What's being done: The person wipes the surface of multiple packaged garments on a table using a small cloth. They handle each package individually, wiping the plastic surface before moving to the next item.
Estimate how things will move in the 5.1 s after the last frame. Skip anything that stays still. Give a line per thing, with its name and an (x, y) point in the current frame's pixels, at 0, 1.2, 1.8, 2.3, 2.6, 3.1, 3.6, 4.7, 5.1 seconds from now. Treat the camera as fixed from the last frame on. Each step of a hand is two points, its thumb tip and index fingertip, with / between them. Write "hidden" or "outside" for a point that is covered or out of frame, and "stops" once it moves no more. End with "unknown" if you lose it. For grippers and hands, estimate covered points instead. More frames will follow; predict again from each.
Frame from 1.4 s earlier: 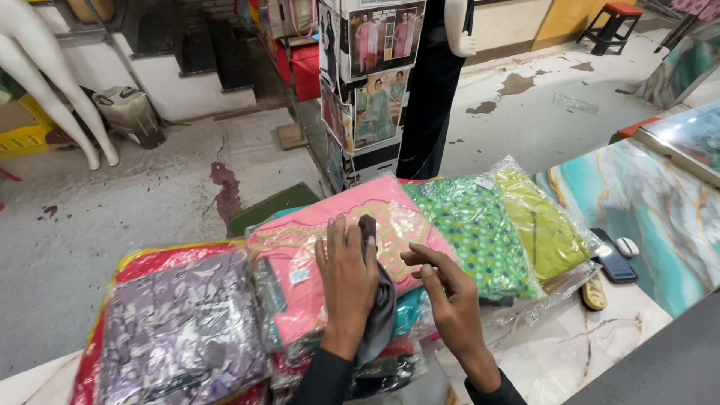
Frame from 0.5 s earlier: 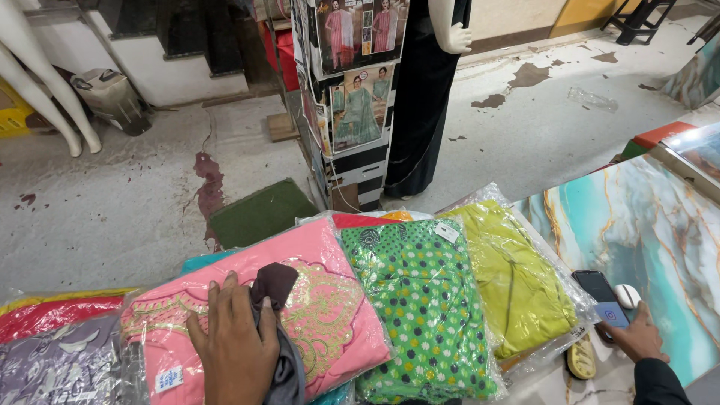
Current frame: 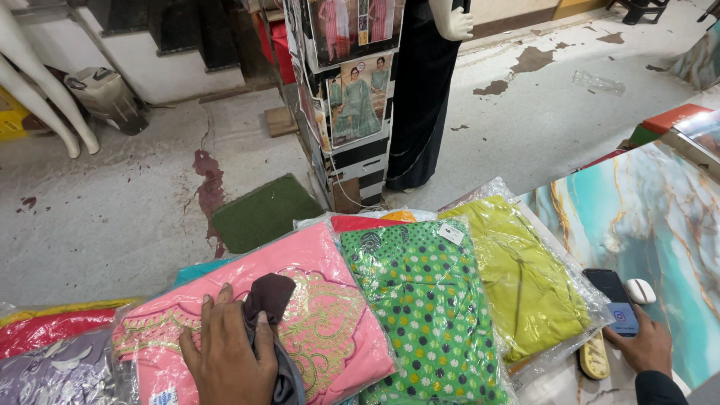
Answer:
small grey-blue and brown cloth: (277, 335) (279, 339) (283, 350) (267, 365) outside outside (281, 338) outside outside
packaged light pink embroidered garment: (259, 326) (260, 325) (263, 323) (260, 333) (245, 343) (261, 313) (268, 327) (143, 348) (143, 348)
left hand: (263, 319)/(235, 297) (268, 317)/(244, 303) (265, 318)/(241, 300) (244, 310)/(219, 288) (207, 359)/(187, 316) outside outside outside outside
right hand: (596, 318)/(633, 292) (590, 330)/(629, 297) (638, 336)/(658, 327) (449, 360)/(439, 335) outside/(204, 351) outside/(153, 381) (280, 303)/(272, 278) outside outside

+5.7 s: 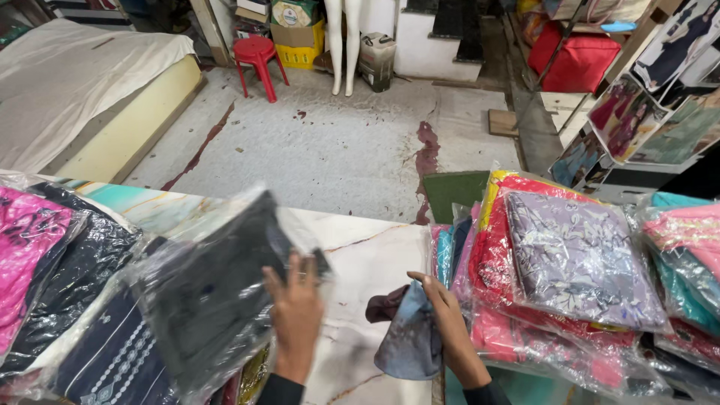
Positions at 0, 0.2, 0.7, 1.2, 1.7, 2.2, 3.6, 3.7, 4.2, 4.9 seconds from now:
small grey-blue and brown cloth: (405, 328) (404, 346) (401, 276) (332, 302) (321, 293) (338, 294) (387, 245) (362, 260) (368, 260) (492, 279)
packaged black garment: (219, 298) (328, 278) (359, 272) (371, 292) (369, 287) (370, 287) (368, 274) (374, 283) (383, 281) (391, 234)
left hand: (321, 303)/(311, 264) (399, 325)/(404, 302) (319, 298)/(296, 289) (332, 320)/(321, 324) (332, 321)/(322, 313) (332, 320)/(316, 317) (316, 327)/(272, 308) (318, 335)/(303, 315) (374, 354)/(364, 315) (317, 244)/(316, 230)
right hand: (427, 281)/(410, 275) (403, 285)/(403, 280) (404, 287)/(398, 258) (341, 323)/(338, 297) (334, 321)/(324, 296) (351, 318)/(347, 292) (370, 266)/(384, 245) (346, 289)/(356, 259) (374, 284)/(369, 271) (529, 301)/(520, 277)

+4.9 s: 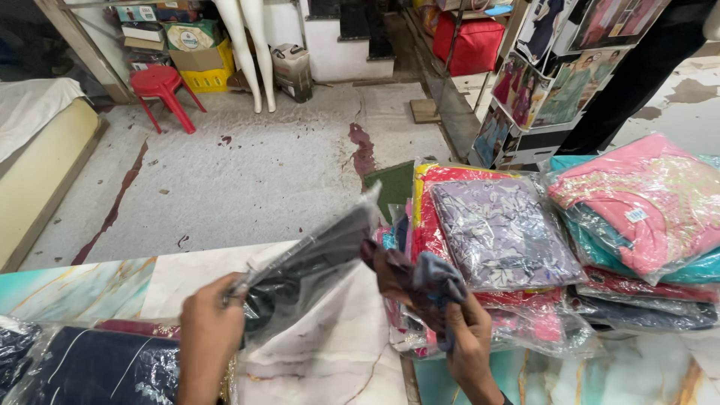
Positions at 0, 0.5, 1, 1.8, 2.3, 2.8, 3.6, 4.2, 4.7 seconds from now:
small grey-blue and brown cloth: (419, 287) (644, 219) (550, 222) (315, 306) (349, 301) (317, 266) (318, 270) (329, 268) (313, 289)
packaged black garment: (306, 270) (518, 151) (495, 232) (493, 223) stops
packaged navy garment with pale embroidery: (101, 369) (101, 369) (101, 369) outside (293, 334) (308, 333) (312, 316) (313, 314) (332, 310)
left hand: (239, 293)/(236, 277) (416, 206)/(419, 193) (423, 257)/(420, 245) (161, 372)/(136, 350) (364, 359)/(359, 328) (277, 359)/(274, 360) (282, 336)/(279, 328) (287, 332)/(280, 327) (300, 334)/(296, 327)
right hand: (452, 301)/(443, 279) (659, 243)/(649, 228) (575, 260)/(574, 236) (338, 315)/(333, 308) (347, 305)/(350, 290) (327, 291)/(327, 268) (328, 306)/(321, 284) (323, 310)/(321, 285) (324, 329)/(316, 306)

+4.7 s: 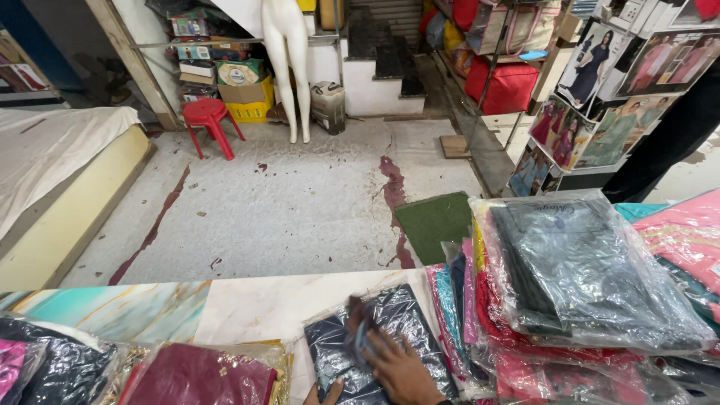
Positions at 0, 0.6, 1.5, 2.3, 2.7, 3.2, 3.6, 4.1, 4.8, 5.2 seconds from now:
small grey-blue and brown cloth: (361, 326) (357, 338) (342, 333) (401, 293) (400, 313) (394, 300) hidden hidden (353, 328) (394, 299)
packaged navy garment with pale embroidery: (371, 349) (359, 362) (358, 338) (361, 342) (356, 341) (363, 331) (516, 195) (609, 264) (562, 262) (562, 262)
packaged maroon and gold garment: (202, 378) (202, 378) (202, 378) (202, 378) (202, 378) (202, 378) (202, 378) (202, 378) outside (275, 372)
left hand: (342, 373)/(337, 365) (329, 383)/(323, 372) outside/(360, 385) (337, 384)/(338, 360) (293, 294)/(275, 313) (345, 292)/(342, 279) (528, 275)/(537, 277) (508, 280)/(527, 280) (250, 375)/(235, 352) (367, 351)/(371, 333)
right hand: (374, 370)/(364, 345) (380, 371)/(366, 346) (372, 357)/(357, 337) (408, 319)/(407, 287) (423, 327)/(419, 310) (407, 310)/(400, 295) (470, 248)/(480, 233) (484, 281)/(471, 270) (370, 354)/(370, 331) (415, 314)/(415, 314)

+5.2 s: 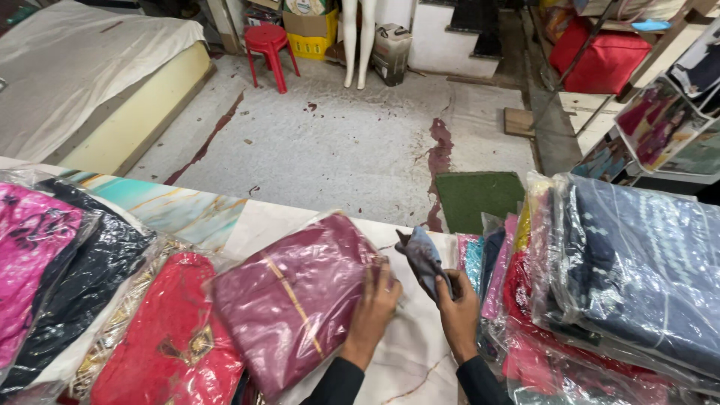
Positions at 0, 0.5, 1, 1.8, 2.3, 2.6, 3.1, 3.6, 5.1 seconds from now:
small grey-blue and brown cloth: (422, 260) (420, 263) (375, 255) (327, 313) (427, 255) (461, 241) (413, 257) (370, 277) (405, 295)
packaged maroon and gold garment: (295, 298) (361, 280) (364, 284) (377, 293) (360, 252) (390, 272) (403, 292) (405, 295) (671, 258)
left hand: (384, 303)/(392, 287) (337, 302)/(320, 282) (336, 321)/(338, 321) (341, 332)/(341, 327) (369, 265)/(359, 263) (470, 256)/(450, 247) (353, 312)/(337, 292) (365, 314)/(348, 314) (665, 354)/(708, 336)
right hand: (440, 279)/(440, 279) (432, 277)/(434, 279) (380, 285)/(380, 259) (352, 333)/(341, 314) (444, 272)/(432, 263) (474, 267)/(463, 261) (398, 284)/(408, 265) (385, 305)/(382, 290) (422, 324)/(425, 307)

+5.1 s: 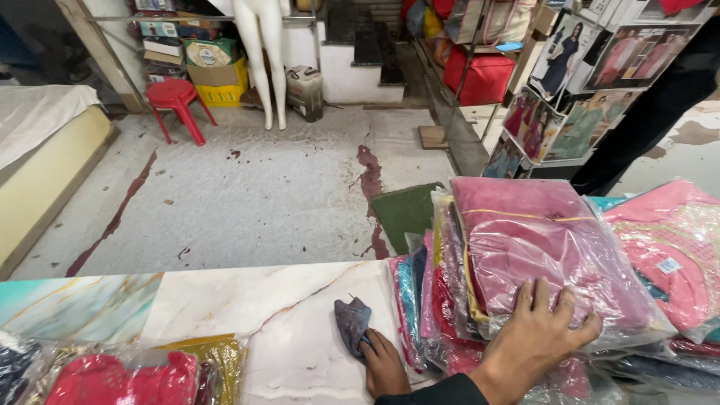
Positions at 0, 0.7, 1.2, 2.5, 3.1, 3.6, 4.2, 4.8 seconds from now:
small grey-blue and brown cloth: (353, 323) (355, 310) (374, 311) (258, 355) (292, 329) (388, 281) (287, 325) (326, 281)
packaged maroon and gold garment: (546, 253) (500, 253) stops
packaged red garment with gold motif: (124, 380) outside (253, 349) (317, 333) (312, 332) (312, 262) (320, 325) (309, 329)
left hand: (568, 337)/(594, 314) (187, 368)/(162, 346) (344, 351)/(346, 327) (284, 378)/(272, 369) (284, 357)/(281, 352) (293, 324)/(300, 293) (281, 379)/(294, 354) (280, 379)/(296, 354)
right hand: (373, 350)/(373, 332) (338, 338)/(346, 326) (378, 312)/(378, 316) (289, 394)/(277, 381) (332, 348)/(318, 337) (420, 304)/(410, 281) (310, 355)/(298, 333) (339, 299)/(333, 283)

